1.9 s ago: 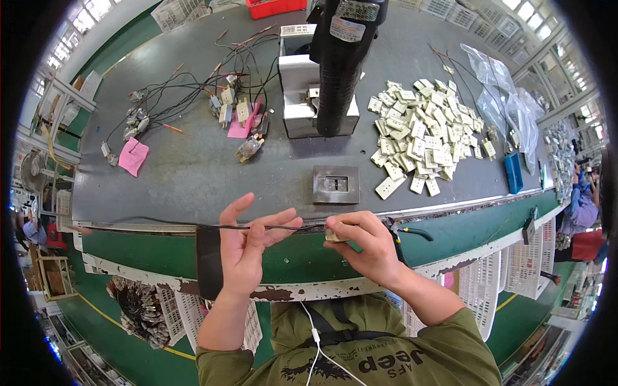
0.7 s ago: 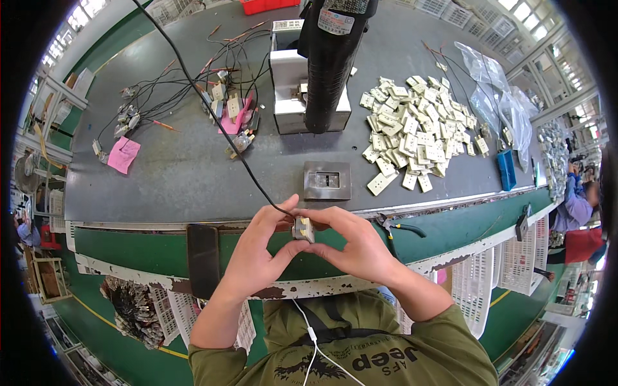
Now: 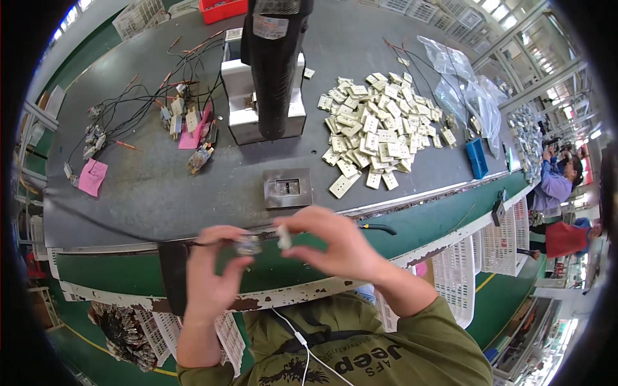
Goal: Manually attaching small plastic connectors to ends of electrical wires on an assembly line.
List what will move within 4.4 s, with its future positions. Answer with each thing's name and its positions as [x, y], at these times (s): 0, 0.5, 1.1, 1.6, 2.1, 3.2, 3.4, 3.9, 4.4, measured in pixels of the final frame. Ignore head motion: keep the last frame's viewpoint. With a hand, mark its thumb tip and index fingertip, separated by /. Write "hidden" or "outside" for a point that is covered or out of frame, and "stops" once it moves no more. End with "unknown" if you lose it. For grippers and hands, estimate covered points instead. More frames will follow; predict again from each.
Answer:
metal switch with black wire: [200, 158] [200, 158] [200, 158] [208, 182] [286, 268] [321, 235] [330, 226] [314, 224] [294, 231]
left hand: [254, 262]/[245, 236] [139, 335]/[141, 336] [93, 282]/[87, 276] [215, 191]/[202, 175] [198, 232]/[204, 201] [134, 228]/[130, 196] [113, 223]/[122, 196] [157, 224]/[175, 207] [229, 237]/[220, 201]
right hand: [294, 249]/[286, 223] [395, 153]/[413, 126] [375, 182]/[387, 150] [315, 228]/[308, 200] [284, 268]/[264, 257] [327, 244]/[307, 217] [330, 234]/[316, 204] [318, 234]/[307, 209] [301, 243]/[291, 215]

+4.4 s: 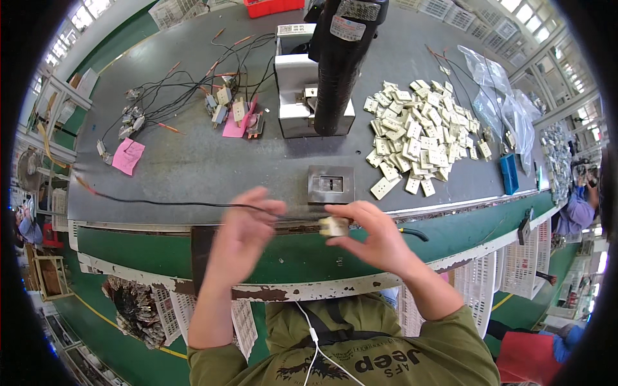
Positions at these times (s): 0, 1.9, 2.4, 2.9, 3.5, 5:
metal switch with black wire: [333, 227] [115, 335] hidden hidden hidden hidden
metal switch with black wire: [219, 115] [219, 115] [219, 115] [256, 166] [328, 255] [338, 240]
left hand: [268, 227]/[262, 191] [152, 319]/[151, 320] [248, 129]/[243, 116] [218, 130]/[211, 121] [254, 212]/[257, 185] [260, 227]/[257, 197]
right hand: [337, 240]/[331, 212] [400, 176]/[402, 154] [375, 197]/[371, 174] [363, 208]/[358, 188] [318, 260]/[301, 228] [338, 249]/[329, 224]

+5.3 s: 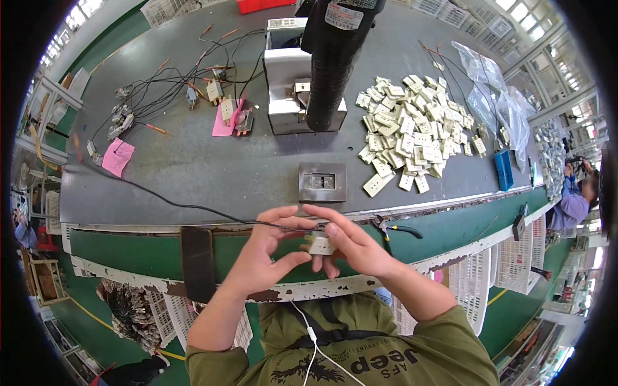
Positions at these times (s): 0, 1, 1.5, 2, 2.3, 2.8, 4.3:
metal switch with black wire: [318, 243] [289, 231] [113, 268] hidden hidden hidden hidden
white plastic connector cover: [323, 246] [322, 230] hidden hidden hidden hidden hidden
metal switch with black wire: [227, 111] [227, 111] [227, 111] [227, 111] [227, 111] hidden [379, 256]
left hand: [309, 258]/[293, 206] [284, 242]/[268, 203] [114, 283]/[105, 281] [167, 319]/[173, 312] [114, 283]/[110, 280] [236, 118]/[231, 100] [151, 206]/[149, 195]
right hand: [330, 225]/[306, 212] [331, 241]/[327, 216] [438, 153]/[454, 129] [419, 164]/[426, 139] [406, 185]/[411, 159] [366, 209]/[363, 185] [374, 249]/[357, 244]

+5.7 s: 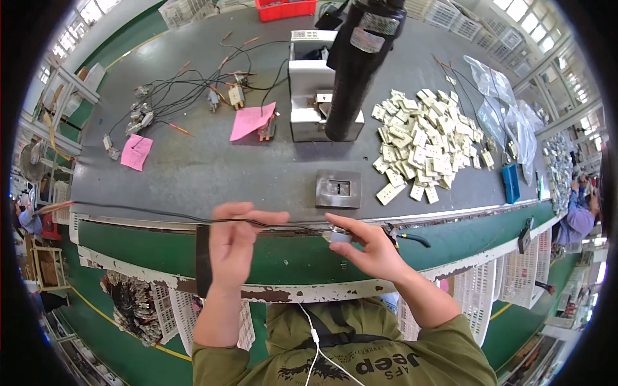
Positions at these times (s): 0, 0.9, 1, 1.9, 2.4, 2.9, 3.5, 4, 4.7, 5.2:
metal switch with black wire: [337, 235] [308, 236] [305, 236] [223, 232] hidden hidden hidden hidden hidden hidden
wired metal switch with pink tag: [267, 127] [267, 127] [267, 127] [267, 127] [267, 127] [267, 127] [258, 132] [290, 221] [370, 238] [392, 205]
left hand: [246, 226]/[251, 210] [305, 251]/[290, 209] [304, 250]/[289, 203] [225, 243]/[192, 208] [158, 318]/[157, 319] [144, 299]/[145, 298] [270, 136]/[252, 130] [292, 249]/[281, 216] [180, 175]/[190, 161] [149, 182]/[169, 167]
right hand: [336, 248]/[330, 218] [323, 254]/[314, 220] [319, 252]/[312, 222] [423, 152]/[436, 133] [441, 169]/[455, 146] [444, 176]/[460, 153] [399, 197]/[408, 168] [290, 232]/[283, 206] [361, 244]/[360, 222] [389, 211]/[389, 191]

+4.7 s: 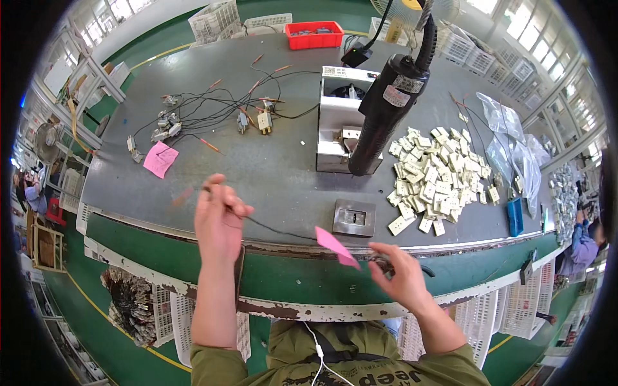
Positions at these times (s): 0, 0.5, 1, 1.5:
wired metal switch with pink tag: [380, 262] [402, 233] [401, 235] [394, 240]
left hand: [208, 189]/[219, 177] [177, 191]/[197, 179] [239, 228]/[257, 205] [238, 230]/[245, 202]
right hand: [370, 269]/[371, 248] [398, 239]/[399, 221] [398, 240]/[395, 218] [387, 246]/[377, 226]

